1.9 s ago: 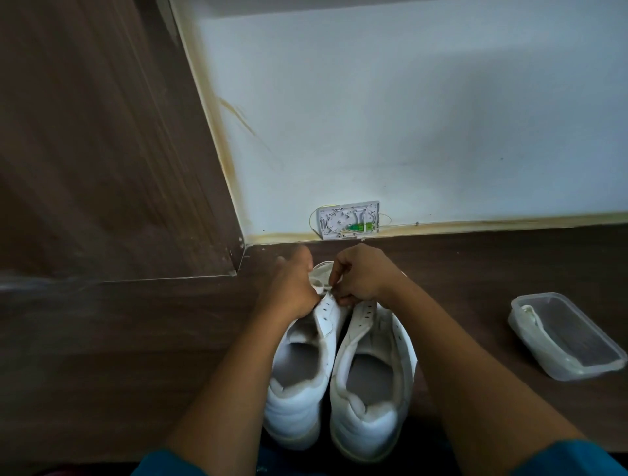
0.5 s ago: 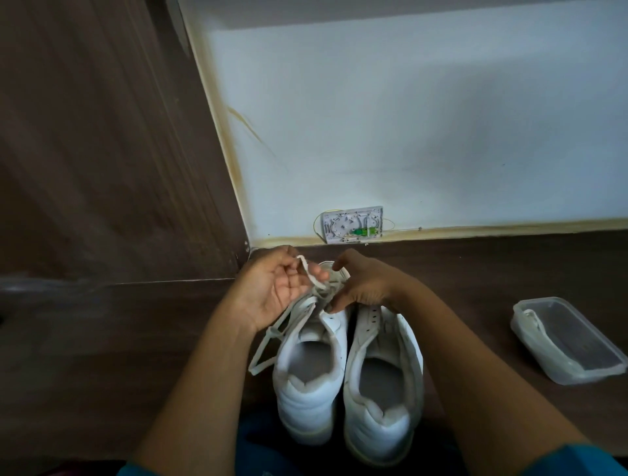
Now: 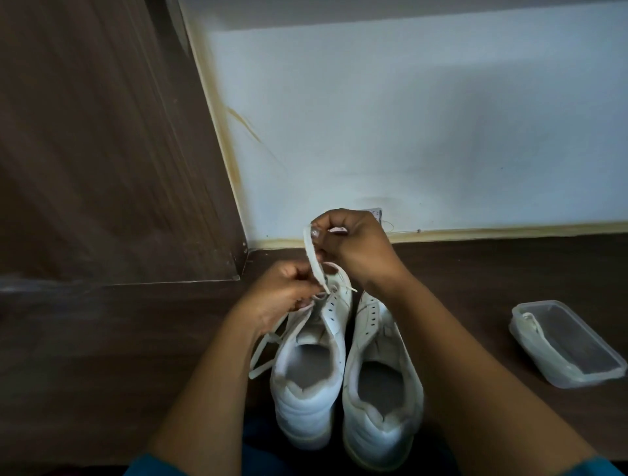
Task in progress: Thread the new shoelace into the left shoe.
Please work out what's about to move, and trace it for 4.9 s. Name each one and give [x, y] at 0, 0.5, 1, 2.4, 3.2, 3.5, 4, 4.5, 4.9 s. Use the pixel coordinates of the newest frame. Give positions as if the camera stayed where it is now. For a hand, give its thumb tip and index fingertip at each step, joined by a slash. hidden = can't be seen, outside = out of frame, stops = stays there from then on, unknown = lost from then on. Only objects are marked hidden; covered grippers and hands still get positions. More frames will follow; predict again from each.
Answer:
white flat shoelace: [314, 280] [303, 276] [288, 279] [276, 307] [273, 328] [277, 311] [294, 310] [289, 313] [279, 329]
left hand: [316, 293]/[332, 280] [303, 274]/[315, 253] [294, 234]/[300, 237] [274, 268]/[277, 281] [306, 301]/[312, 300] [312, 270]/[315, 283] [304, 300]/[303, 305] [301, 308]/[297, 308] [293, 294]/[288, 303]
right hand: [311, 233]/[310, 241] [314, 237]/[312, 242] [313, 269]/[316, 276] [328, 293]/[319, 293] [340, 299]/[338, 301] [312, 298]/[309, 293] [309, 260]/[335, 273] [319, 322]/[302, 301] [308, 303]/[303, 300]

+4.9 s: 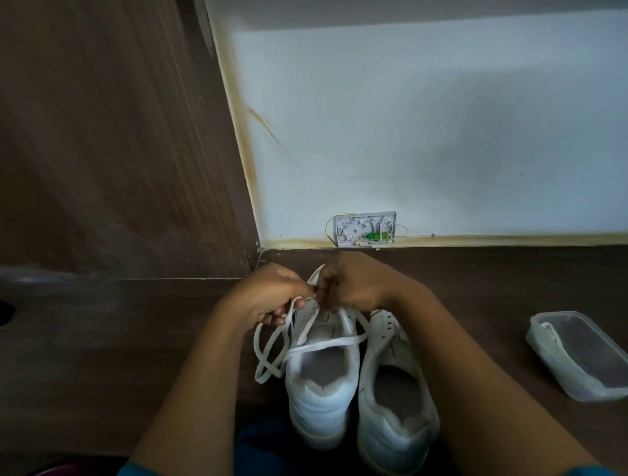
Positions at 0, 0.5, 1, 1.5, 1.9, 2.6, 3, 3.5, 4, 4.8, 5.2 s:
white flat shoelace: [294, 329] [293, 309] [322, 294] [313, 290] [315, 292] [325, 290] [325, 299] [318, 304] [318, 307] [333, 302] [330, 337]
left hand: [309, 294]/[305, 304] [298, 292]/[298, 299] [318, 292]/[316, 306] [272, 229]/[269, 250] [300, 232]/[294, 257] [323, 276]/[317, 299] [324, 302]/[311, 307] [299, 303]/[310, 303] [300, 305]/[309, 303] [321, 303]/[327, 308] [320, 288]/[326, 288]
right hand: [324, 304]/[318, 301] [310, 312]/[314, 314] [335, 224]/[336, 233] [394, 234]/[388, 240] [324, 240]/[323, 248] [334, 256]/[334, 267] [333, 289]/[340, 292] [321, 294]/[324, 297] [327, 294]/[341, 302] [334, 281]/[336, 284] [343, 289]/[347, 296]

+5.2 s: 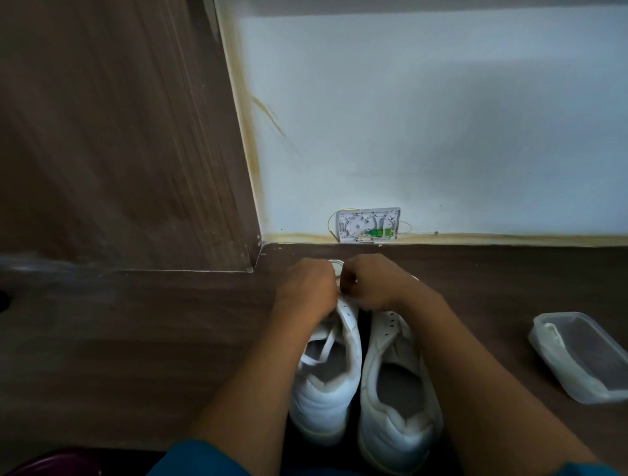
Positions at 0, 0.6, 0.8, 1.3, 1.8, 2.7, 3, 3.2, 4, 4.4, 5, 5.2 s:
white flat shoelace: [332, 334] [333, 311] [329, 300] [318, 296] [312, 301] [308, 288] [309, 288] [307, 287] [304, 288] [302, 292] [304, 290] [306, 288]
left hand: [322, 283]/[328, 284] [322, 304]/[337, 301] [323, 299]/[328, 290] [304, 307]/[315, 294] [299, 303]/[313, 292] [295, 234]/[305, 226] [288, 225]/[298, 234] [289, 233]/[301, 232] [306, 248]/[307, 263] [302, 232]/[295, 250] [277, 248]/[274, 253] [293, 271]/[296, 264]
right hand: [346, 285]/[350, 292] [352, 291]/[339, 298] [361, 283]/[351, 289] [320, 294]/[313, 289] [316, 297]/[320, 287] [308, 262]/[311, 276] [318, 270]/[306, 261] [308, 250]/[303, 260] [350, 227]/[355, 212] [340, 259]/[337, 259] [357, 222]/[352, 217] [333, 266]/[322, 252]

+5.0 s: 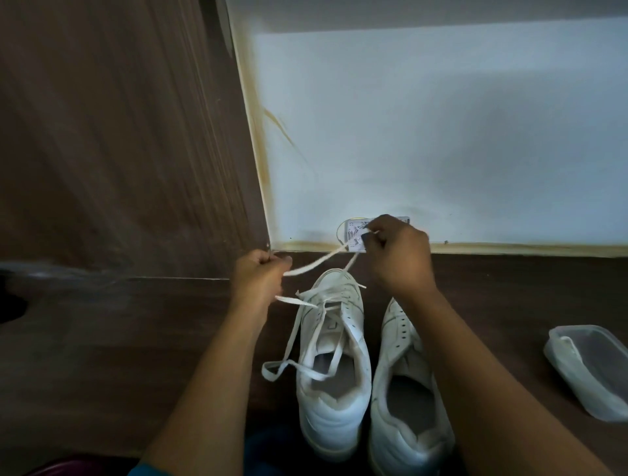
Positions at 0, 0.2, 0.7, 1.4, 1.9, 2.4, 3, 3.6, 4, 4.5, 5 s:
white flat shoelace: [314, 299] [316, 297] [317, 275] [324, 274] [346, 282] [334, 290] [301, 309] [336, 312] [339, 308] [346, 289] [337, 280]
left hand: [287, 257]/[284, 262] [302, 280]/[306, 273] [337, 317]/[344, 302] [343, 185]/[328, 225] [368, 300]/[369, 233] [309, 236]/[318, 248] [292, 241]/[310, 231] [340, 304]/[346, 304] [339, 304]/[345, 305] [348, 297]/[356, 297] [343, 228]/[354, 217]
right hand: [367, 232]/[362, 227] [343, 275]/[332, 261] [356, 314]/[349, 306] [328, 239]/[326, 259] [353, 263]/[346, 252] [372, 252]/[359, 243] [333, 315]/[361, 321] [350, 305]/[360, 309] [360, 311]/[368, 309] [366, 291]/[359, 292] [359, 257]/[361, 262]

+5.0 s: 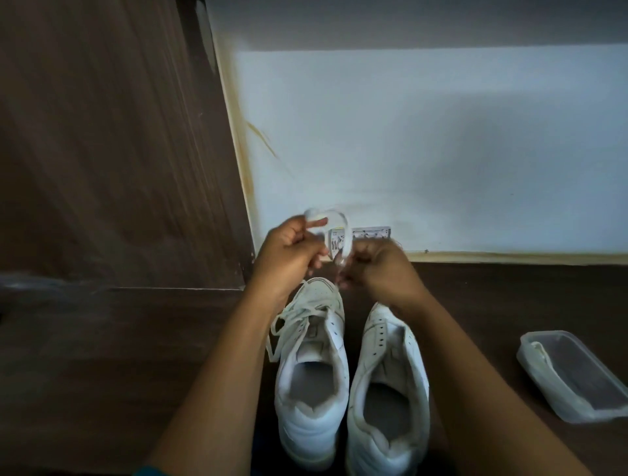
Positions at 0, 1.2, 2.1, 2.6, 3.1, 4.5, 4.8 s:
white flat shoelace: [316, 290] [320, 302] [326, 308] [329, 309] [324, 307] [311, 314] [308, 308]
left hand: [322, 239]/[332, 228] [324, 270]/[334, 265] [313, 316]/[327, 313] [317, 312]/[325, 315] [299, 309]/[307, 311] [293, 302]/[286, 307] [312, 356]/[309, 322]
right hand: [338, 266]/[339, 272] [330, 299]/[328, 298] [342, 307]/[342, 310] [330, 306]/[340, 323] [333, 271]/[346, 283] [319, 275]/[308, 269] [311, 270]/[304, 268]

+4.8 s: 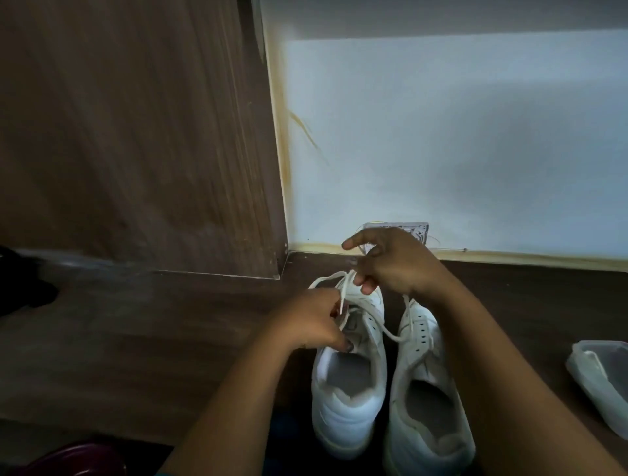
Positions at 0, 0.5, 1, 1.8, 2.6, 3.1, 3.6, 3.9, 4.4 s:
white flat shoelace: [348, 299] [339, 300] [333, 290] [326, 282] [341, 298] [343, 299] [344, 300] [348, 288] [341, 297]
left hand: [350, 348]/[347, 314] [353, 345]/[331, 324] [339, 315]/[339, 305] [336, 317]/[336, 319] [347, 308]/[343, 305] [330, 320]/[335, 303] [333, 322]/[334, 299] [341, 317]/[341, 306] [340, 320]/[345, 302]
right hand: [354, 262]/[346, 259] [347, 285]/[343, 291] [346, 292]/[334, 299] [343, 303]/[331, 302] [347, 302]/[334, 284] [349, 298]/[333, 287] [338, 307]/[328, 293] [346, 306]/[341, 286] [349, 304]/[353, 298]

